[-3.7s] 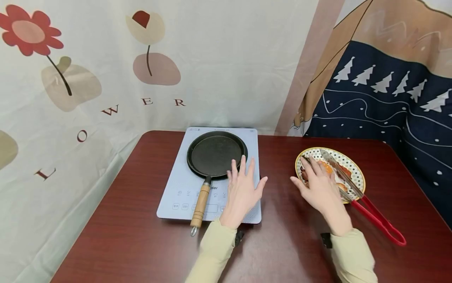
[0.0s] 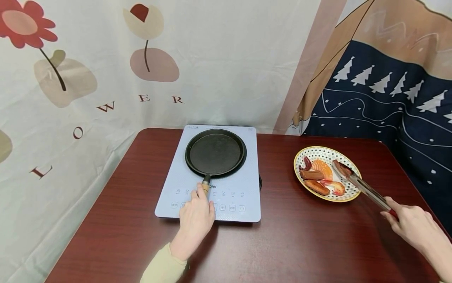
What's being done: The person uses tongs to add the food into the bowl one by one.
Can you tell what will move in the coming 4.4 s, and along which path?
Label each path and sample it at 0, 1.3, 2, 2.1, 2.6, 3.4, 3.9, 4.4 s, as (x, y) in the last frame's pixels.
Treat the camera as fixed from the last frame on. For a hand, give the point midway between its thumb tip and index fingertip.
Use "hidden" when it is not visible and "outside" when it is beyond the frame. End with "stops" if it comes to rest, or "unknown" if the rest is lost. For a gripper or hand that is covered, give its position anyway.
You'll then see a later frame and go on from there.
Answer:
metal tongs with red handles: (383, 204) (343, 173) (285, 154) (278, 154) (260, 154) stops
small chicken drumstick: (343, 169) (304, 144) (250, 133) (245, 135) (228, 137) (224, 137) (225, 136) (218, 143)
right hand: (379, 204) (336, 175) (279, 157) (274, 157) (254, 156) (250, 155) (251, 155) (250, 159)

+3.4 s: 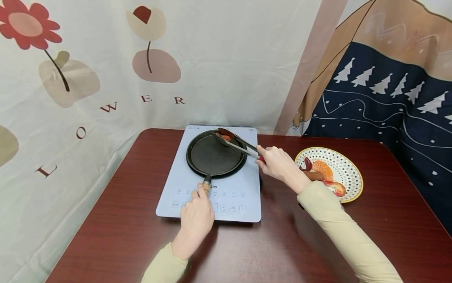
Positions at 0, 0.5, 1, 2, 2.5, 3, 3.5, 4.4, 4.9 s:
metal tongs with red handles: (258, 154) (258, 154) (257, 157) (323, 168) (357, 182) (368, 194) (373, 200) (373, 199) (368, 203)
right hand: (250, 155) (251, 156) (251, 159) (316, 172) (350, 182) (361, 196) (364, 200) (365, 200) (362, 204)

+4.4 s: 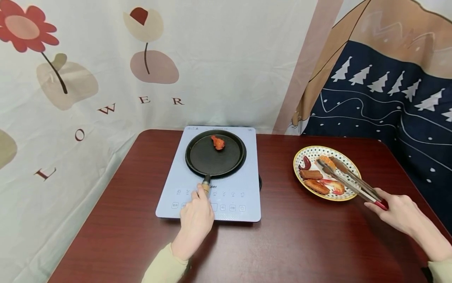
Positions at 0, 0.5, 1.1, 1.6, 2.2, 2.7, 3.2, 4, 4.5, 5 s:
metal tongs with red handles: (371, 197) (366, 200) (363, 202) (374, 201) (383, 195) (376, 194) (369, 193) (370, 195) (374, 193) (369, 184)
orange salmon slice: (327, 164) (327, 164) (322, 168) (320, 168) (320, 168) (315, 166) (315, 166) (315, 166) (318, 163) (314, 153)
right hand: (364, 198) (361, 202) (355, 204) (365, 203) (380, 204) (369, 196) (363, 196) (363, 197) (365, 195) (360, 186)

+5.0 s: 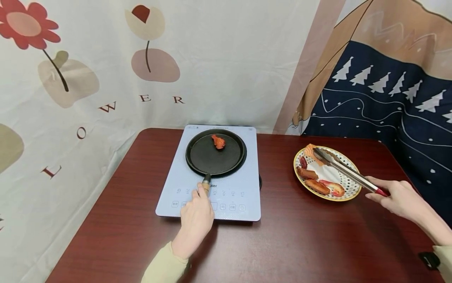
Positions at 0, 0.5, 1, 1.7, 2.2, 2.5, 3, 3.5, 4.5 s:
metal tongs with red handles: (369, 185) (344, 174) (302, 161) (278, 156) (273, 155) (271, 156) (270, 158) (271, 157) (332, 165)
orange salmon slice: (314, 153) (288, 145) (253, 139) (235, 138) (233, 138) (230, 139) (229, 142) stops
right hand: (360, 186) (335, 174) (293, 163) (270, 157) (267, 159) (264, 160) (263, 160) (263, 160) (326, 168)

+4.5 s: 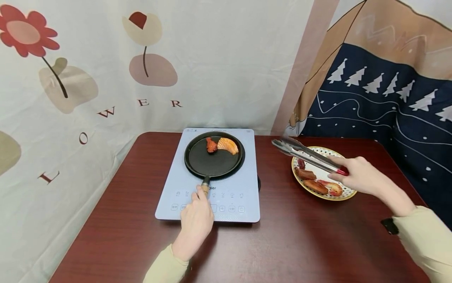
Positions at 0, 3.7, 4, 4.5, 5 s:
metal tongs with red handles: (329, 165) (396, 188) (389, 182) (364, 169) (331, 159)
red and yellow shrimp: (333, 188) (336, 167) (329, 159) (306, 148) (277, 142)
right hand: (323, 168) (393, 189) (386, 183) (358, 171) (327, 161)

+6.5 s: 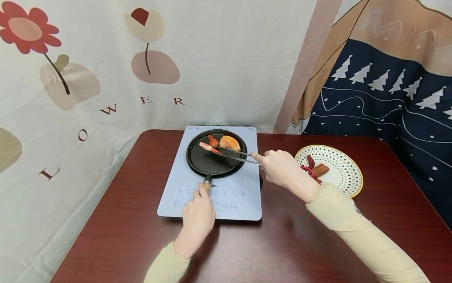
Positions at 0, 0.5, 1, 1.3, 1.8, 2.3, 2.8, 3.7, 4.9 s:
metal tongs with red handles: (256, 160) (251, 163) (252, 166) (255, 169) (258, 171) (251, 170) (250, 168) (321, 174) (349, 179)
red and yellow shrimp: (210, 149) (207, 151) (207, 156) (209, 157) (209, 157) (204, 154) stops
right hand: (251, 161) (245, 161) (245, 166) (246, 170) (251, 174) (242, 173) (242, 171) (313, 175) (343, 182)

